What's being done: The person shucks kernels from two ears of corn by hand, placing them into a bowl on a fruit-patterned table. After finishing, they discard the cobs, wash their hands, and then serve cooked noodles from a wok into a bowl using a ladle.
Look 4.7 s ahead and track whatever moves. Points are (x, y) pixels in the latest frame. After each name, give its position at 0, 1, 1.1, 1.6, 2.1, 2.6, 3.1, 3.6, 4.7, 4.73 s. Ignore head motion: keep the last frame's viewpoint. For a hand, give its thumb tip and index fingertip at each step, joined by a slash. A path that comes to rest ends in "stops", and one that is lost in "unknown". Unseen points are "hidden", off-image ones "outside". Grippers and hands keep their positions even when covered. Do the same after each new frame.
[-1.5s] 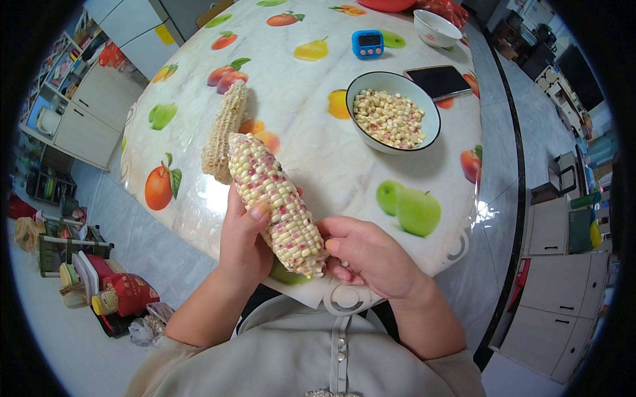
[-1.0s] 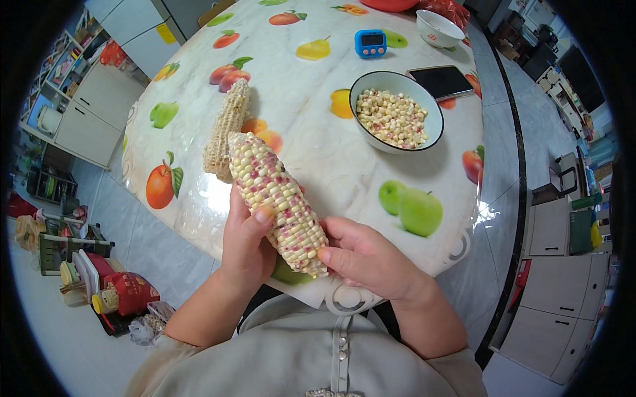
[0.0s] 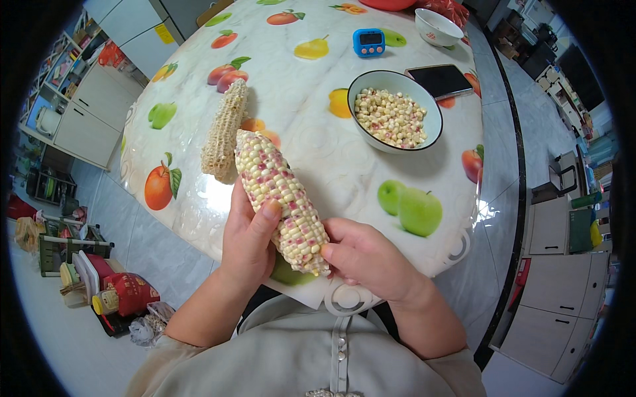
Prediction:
ear of yellow and purple corn: (281, 203) (282, 205) (281, 205) (276, 202) (276, 202) (263, 203) (266, 198) (274, 202) stops
left hand: (275, 203)/(270, 161) (254, 194)/(275, 171) (253, 194)/(273, 170) (256, 198)/(267, 169) (260, 202)/(264, 161) (227, 196)/(257, 165) (247, 198)/(269, 175) (265, 207)/(270, 175) (248, 194)/(271, 175) (248, 193)/(271, 174)
right hand: (320, 248)/(304, 245) (334, 247)/(308, 247) (338, 242)/(312, 242) (326, 250)/(331, 243) (477, 167)/(473, 160) (445, 106)/(437, 108) (337, 223)/(320, 213) (319, 244)/(314, 233) (338, 238)/(315, 233) (340, 238)/(317, 233)

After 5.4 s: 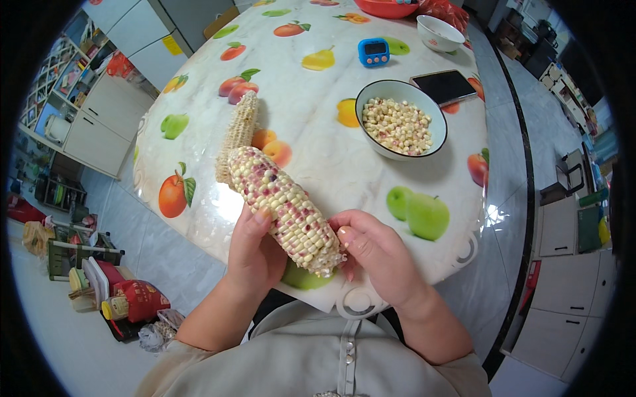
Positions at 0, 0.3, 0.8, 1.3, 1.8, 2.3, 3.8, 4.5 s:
left hand: (258, 210)/(283, 180) (265, 211)/(285, 183) (284, 216)/(288, 183) (257, 203)/(285, 184) (254, 202)/(279, 182) (269, 203)/(281, 183) (264, 199)/(280, 178) (284, 216)/(278, 181)
right hand: (343, 232)/(330, 235) (331, 245)/(323, 244) (337, 249)/(335, 250) (344, 240)/(336, 229) (348, 243)/(344, 234) (341, 252)/(339, 246) (338, 240)/(348, 210) (332, 262)/(352, 250)

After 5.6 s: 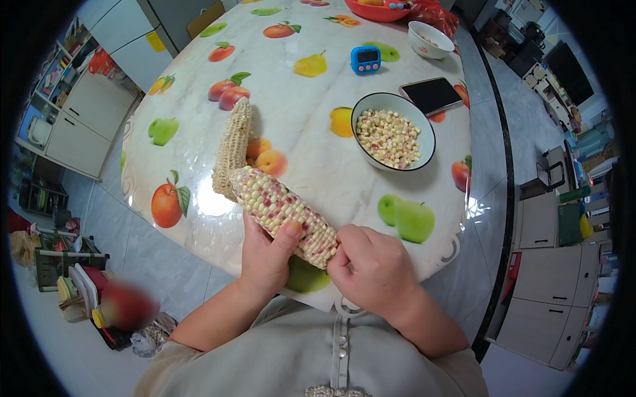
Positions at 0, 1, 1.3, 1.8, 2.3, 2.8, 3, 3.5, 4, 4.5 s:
left hand: (290, 224)/(276, 190) (293, 222)/(282, 191) (297, 225)/(283, 191) (284, 213)/(280, 188) (275, 215)/(275, 183) (250, 222)/(275, 190) (261, 222)/(272, 185) (289, 235)/(286, 195) (285, 225)/(286, 193) (292, 231)/(286, 193)
right hand: (341, 252)/(349, 248) (340, 256)/(347, 238) (343, 249)/(350, 239) (338, 246)/(345, 242) (432, 137)/(439, 117) (374, 218)/(368, 213) (351, 239)/(332, 239) (352, 232)/(338, 209) (355, 228)/(333, 212) (348, 221)/(334, 218)

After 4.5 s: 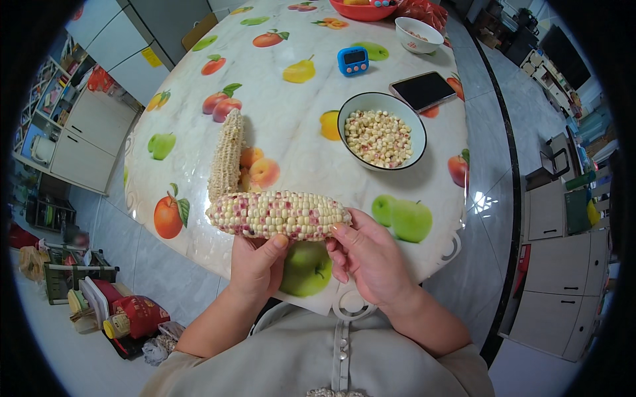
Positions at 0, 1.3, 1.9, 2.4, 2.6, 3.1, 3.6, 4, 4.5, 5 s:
ear of yellow and purple corn: (279, 215) (276, 215) (272, 223) (273, 223) (274, 223) (308, 225) (320, 201) stops
left hand: (283, 237)/(278, 200) (273, 235)/(275, 201) (262, 233)/(263, 200) (256, 233)/(260, 200) (258, 232)/(263, 200) (309, 233)/(303, 196) (281, 230)/(296, 206) (306, 253)/(318, 233) (315, 250)/(324, 234) (318, 248)/(325, 236)
right hand: (339, 225)/(326, 222) (337, 226)/(321, 221) (339, 236)/(323, 236) (352, 231)/(347, 223) (352, 235)/(346, 225) (350, 221)/(338, 233) (333, 198)/(306, 183) (328, 194)/(318, 179) (322, 197)/(318, 182) (322, 197)/(318, 187)

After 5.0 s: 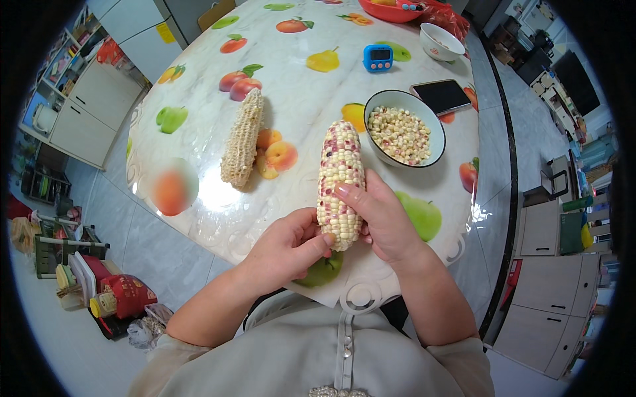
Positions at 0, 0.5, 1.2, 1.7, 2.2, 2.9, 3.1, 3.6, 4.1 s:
left hand: (334, 236)/(338, 226) (333, 235)/(336, 231) (326, 236)/(342, 231) (326, 234)/(345, 227) (334, 232)/(341, 231) (337, 237)/(342, 235) (337, 235)/(342, 239) (326, 246)/(342, 232) (324, 245)/(343, 231)
right hand: (343, 185)/(336, 176) (334, 189)/(334, 182) (340, 183)/(340, 177) (344, 182)/(339, 178) (340, 183)/(337, 180) (335, 187)/(340, 183) (330, 191)/(339, 183) (334, 188)/(340, 185) (336, 186)/(338, 184)

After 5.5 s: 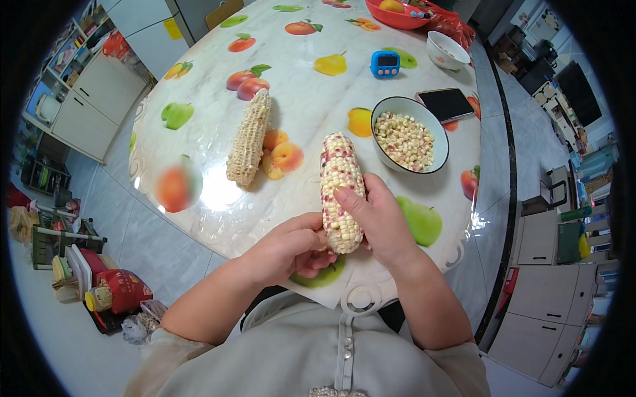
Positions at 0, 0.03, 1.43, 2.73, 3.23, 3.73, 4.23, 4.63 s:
left hand: (332, 235)/(343, 233) (333, 235)/(344, 233) (324, 248)/(342, 237) (335, 238)/(340, 242) (324, 243)/(342, 234) (336, 237)/(343, 239) (338, 243)/(344, 243) (338, 243)/(341, 246)
right hand: (340, 191)/(341, 188) (340, 190)/(342, 188) (332, 195)/(351, 185) (329, 198)/(353, 184) (332, 195)/(351, 185) (338, 190)/(346, 176) (339, 195)/(342, 178) (332, 201)/(346, 190)

